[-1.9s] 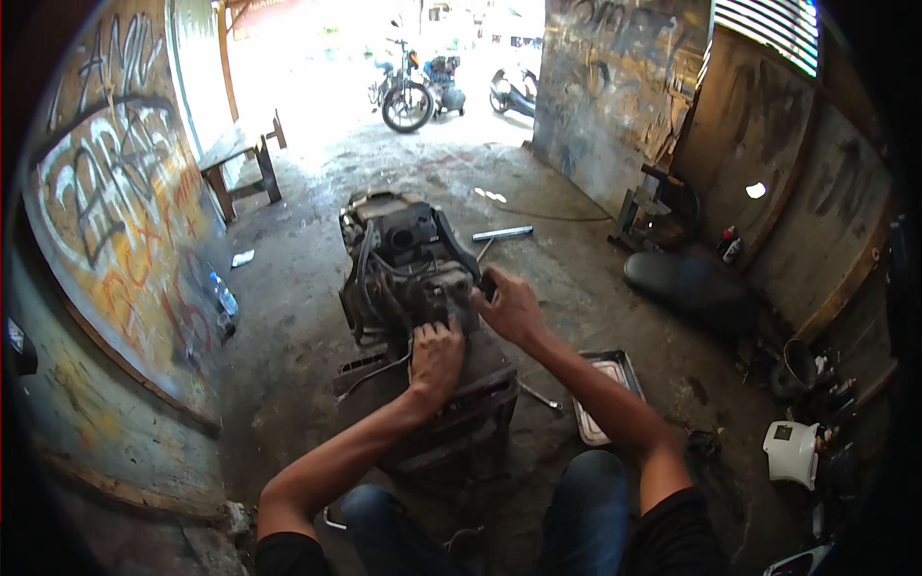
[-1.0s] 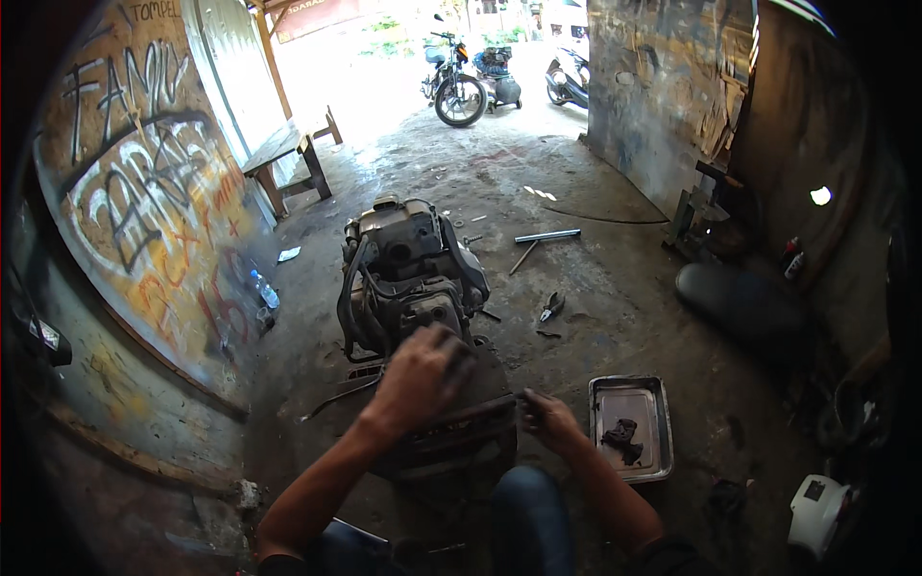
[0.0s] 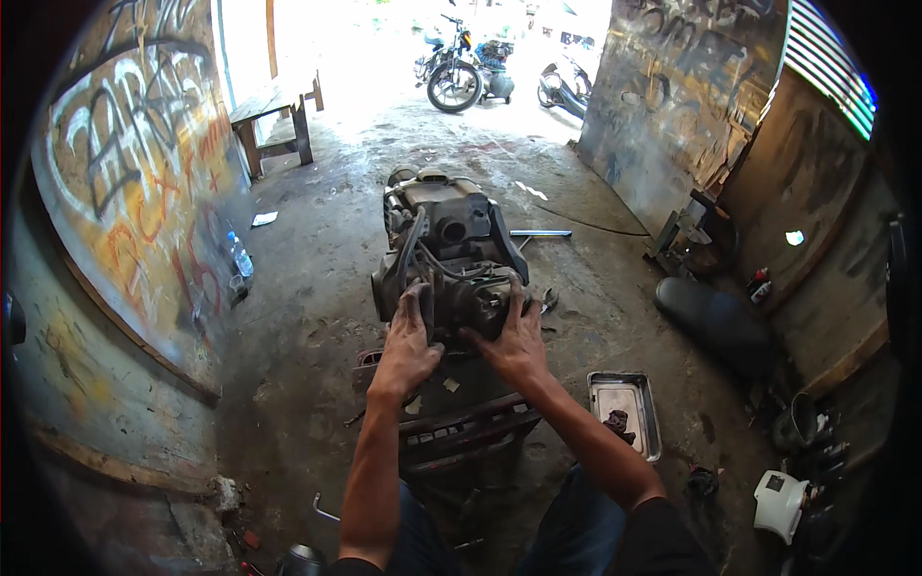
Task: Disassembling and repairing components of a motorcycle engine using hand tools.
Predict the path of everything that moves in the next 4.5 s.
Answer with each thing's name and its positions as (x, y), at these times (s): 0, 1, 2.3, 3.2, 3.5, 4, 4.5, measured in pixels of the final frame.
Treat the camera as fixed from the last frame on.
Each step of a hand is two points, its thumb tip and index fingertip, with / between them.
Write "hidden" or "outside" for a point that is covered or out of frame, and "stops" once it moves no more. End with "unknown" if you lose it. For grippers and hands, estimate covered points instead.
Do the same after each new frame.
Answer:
wiring harness with white connectors: hidden hidden hidden (444, 279) (439, 264) (428, 282) (424, 279)
left hand: (437, 346)/(423, 287) (433, 341)/(414, 290) (383, 300)/(374, 284) (375, 300)/(373, 282) (390, 313)/(376, 292) (395, 312)/(384, 326) (387, 308)/(391, 322)
right hand: (465, 332)/(516, 276) (474, 336)/(503, 287) (447, 294)/(455, 279) (450, 278)/(449, 282) (449, 293)/(455, 291) (441, 293)/(444, 287) (438, 296)/(441, 288)

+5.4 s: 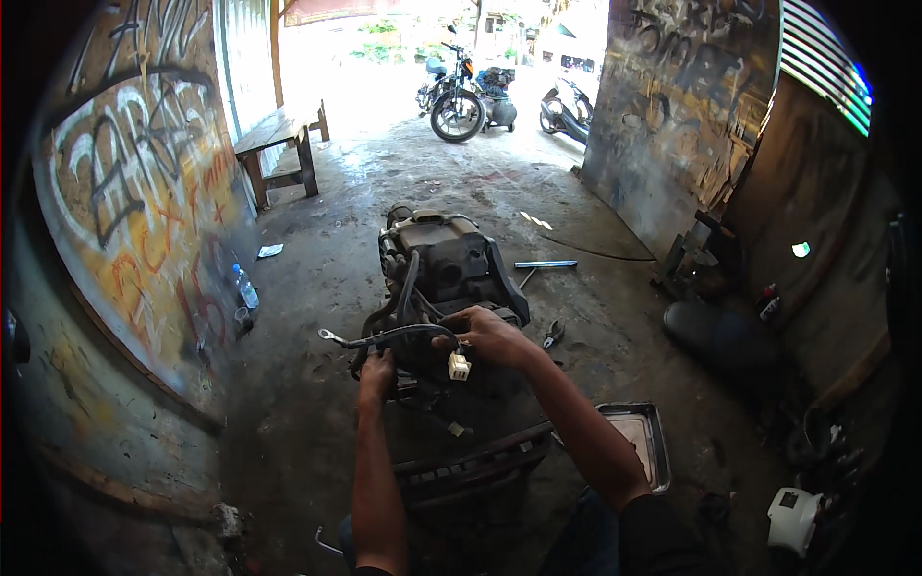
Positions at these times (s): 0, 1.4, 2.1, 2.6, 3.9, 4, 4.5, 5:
wiring harness with white connectors: (425, 330) (468, 271) (443, 267) (442, 265) (449, 273) (449, 279) (471, 272) (477, 271)
left hand: (392, 353)/(387, 355) (384, 347)/(392, 363) (380, 337)/(396, 345) (380, 346)/(397, 351) (396, 363)/(403, 352) (394, 358)/(402, 345) (410, 367)/(414, 364) (386, 379)/(389, 364)
right hand: (435, 343)/(436, 335) (458, 305)/(452, 315) (448, 312)/(442, 322) (450, 314)/(442, 325) (453, 311)/(446, 321) (454, 311)/(446, 321) (462, 311)/(451, 314) (470, 312)/(456, 316)

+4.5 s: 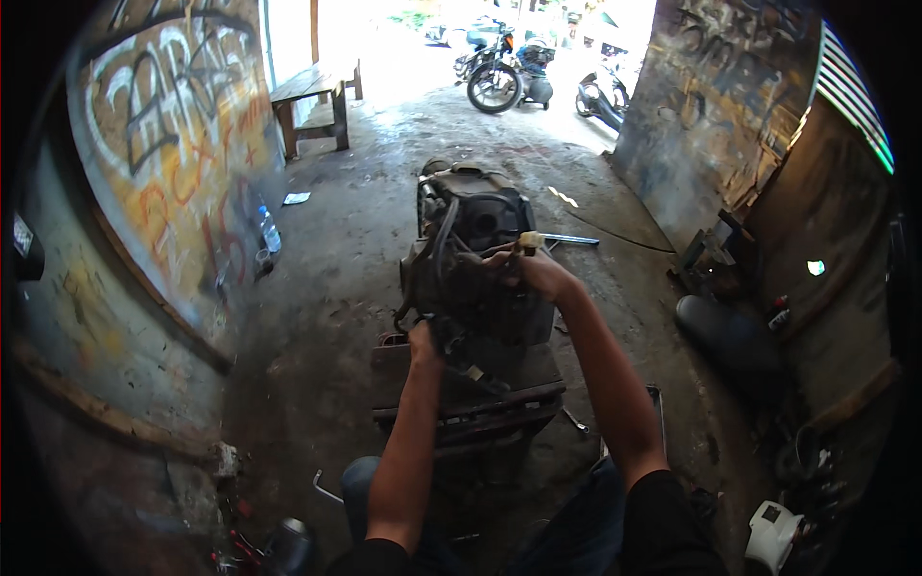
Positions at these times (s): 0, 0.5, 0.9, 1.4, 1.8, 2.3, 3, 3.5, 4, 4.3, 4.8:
wiring harness with white connectors: (514, 216) (519, 216) (509, 224) (483, 294) (488, 316) stops
left hand: (433, 314)/(437, 312) (409, 323)/(413, 309) (415, 312)/(407, 305) (415, 301)/(409, 294) (416, 300)/(407, 292) (414, 303)/(404, 293) (413, 298)/(408, 289) (416, 296)/(406, 292) (407, 295)/(410, 280) (407, 295)/(407, 275) (402, 294)/(397, 293)
right hand: (497, 257)/(485, 259) (504, 260)/(490, 262) (496, 259)/(489, 264) (521, 288)/(519, 272) (433, 359)/(429, 325) (445, 358)/(437, 328) (433, 342)/(429, 313) (431, 326)/(435, 306) (441, 325)/(437, 302) (451, 325)/(439, 300) (457, 352)/(444, 328)

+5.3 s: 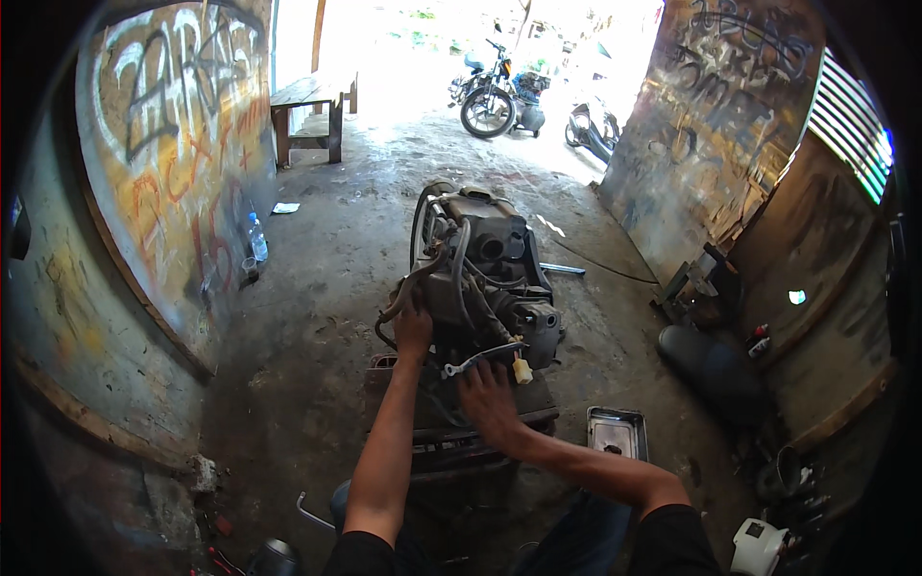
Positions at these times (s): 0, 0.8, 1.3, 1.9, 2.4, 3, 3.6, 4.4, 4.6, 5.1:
black plastic engine cover: hidden (556, 348) (566, 349) (557, 343) (554, 341) (560, 350) (600, 391) (633, 533) (635, 528) (645, 498)
wiring harness with white connectors: (503, 348) (503, 348) (503, 348) (503, 348) (503, 348) (503, 348) (503, 348) (503, 348) (503, 348) (467, 373)
left hand: (418, 292)/(411, 286) (424, 322)/(414, 296) (433, 329)/(410, 292) (430, 331)/(411, 294) (427, 333)/(406, 293) (427, 329)/(433, 306) (433, 324)/(413, 289) (443, 322)/(421, 281) (439, 308)/(421, 279) (477, 302)/(454, 272)
right hand: (473, 394)/(462, 367) (555, 325)/(534, 321) (551, 331)/(549, 327) (539, 329)/(536, 313) (537, 324)/(530, 318) (544, 334)/(536, 330) (653, 384)/(647, 371) (631, 528)/(639, 516) (641, 458)/(652, 449) (516, 296)/(510, 281)

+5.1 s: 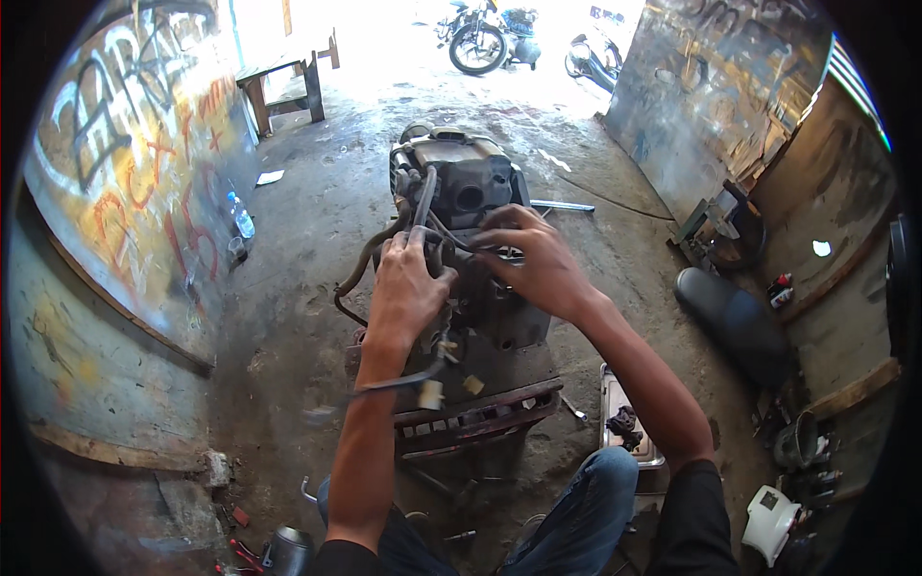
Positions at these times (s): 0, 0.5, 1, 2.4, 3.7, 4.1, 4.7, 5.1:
wiring harness with white connectors: (424, 374) (372, 320) (366, 312) (393, 352) (370, 342) (364, 333) (383, 352) (383, 350)
left hand: (450, 268)/(420, 234) (437, 263)/(426, 241) (433, 261)/(424, 242) (442, 263)/(421, 234) (434, 259)/(419, 239) (434, 260)/(422, 238) (438, 267)/(421, 239) (444, 285)/(423, 263)
right hand: (494, 259)/(486, 241) (478, 222)/(465, 209) (457, 243)/(458, 229) (528, 186)/(566, 131) (460, 251)/(453, 238) (457, 250)/(452, 236) (453, 241)/(453, 237) (580, 229)/(571, 232)

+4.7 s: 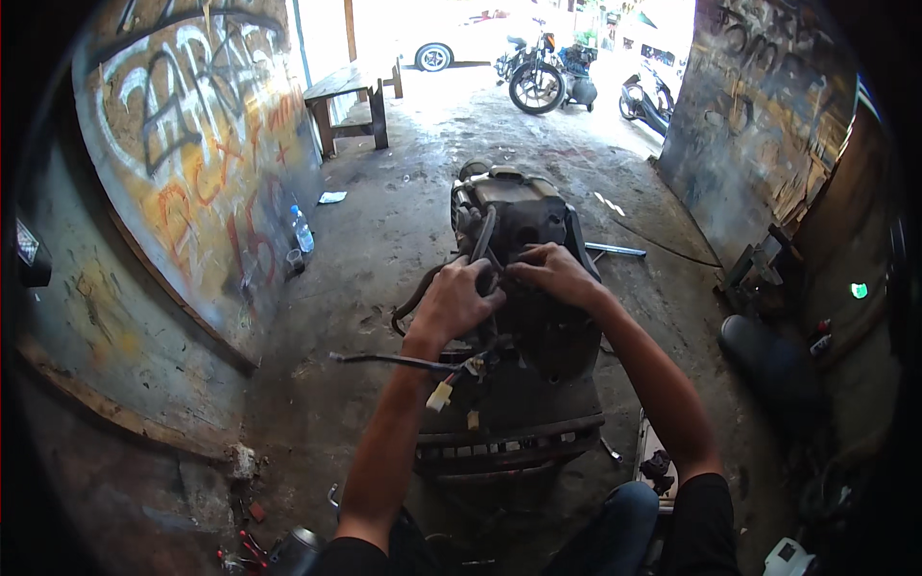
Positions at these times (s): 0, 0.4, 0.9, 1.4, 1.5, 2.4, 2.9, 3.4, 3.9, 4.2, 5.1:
wiring harness with white connectors: (444, 367) (441, 362) (437, 355) (390, 339) (429, 367) (401, 318) (412, 326) (421, 336) (426, 357) (435, 392) (443, 391)
left hand: (500, 296)/(485, 269) (503, 315)/(484, 292) (497, 291)/(479, 264) (477, 281)/(461, 263) (491, 294)/(466, 271) (477, 289)/(471, 286) (480, 291)/(470, 282) (486, 288)/(470, 273) (488, 288)/(476, 273) (486, 290)/(474, 275) (481, 280)/(469, 283)
right hand: (515, 273)/(515, 270) (632, 270)/(623, 273) (564, 259)/(562, 250) (517, 277)/(514, 267) (521, 277)/(518, 266) (508, 318)/(511, 301) (482, 335)/(499, 304) (491, 354)/(499, 305) (493, 355)/(503, 299) (488, 358)/(500, 301) (527, 347)/(527, 308)

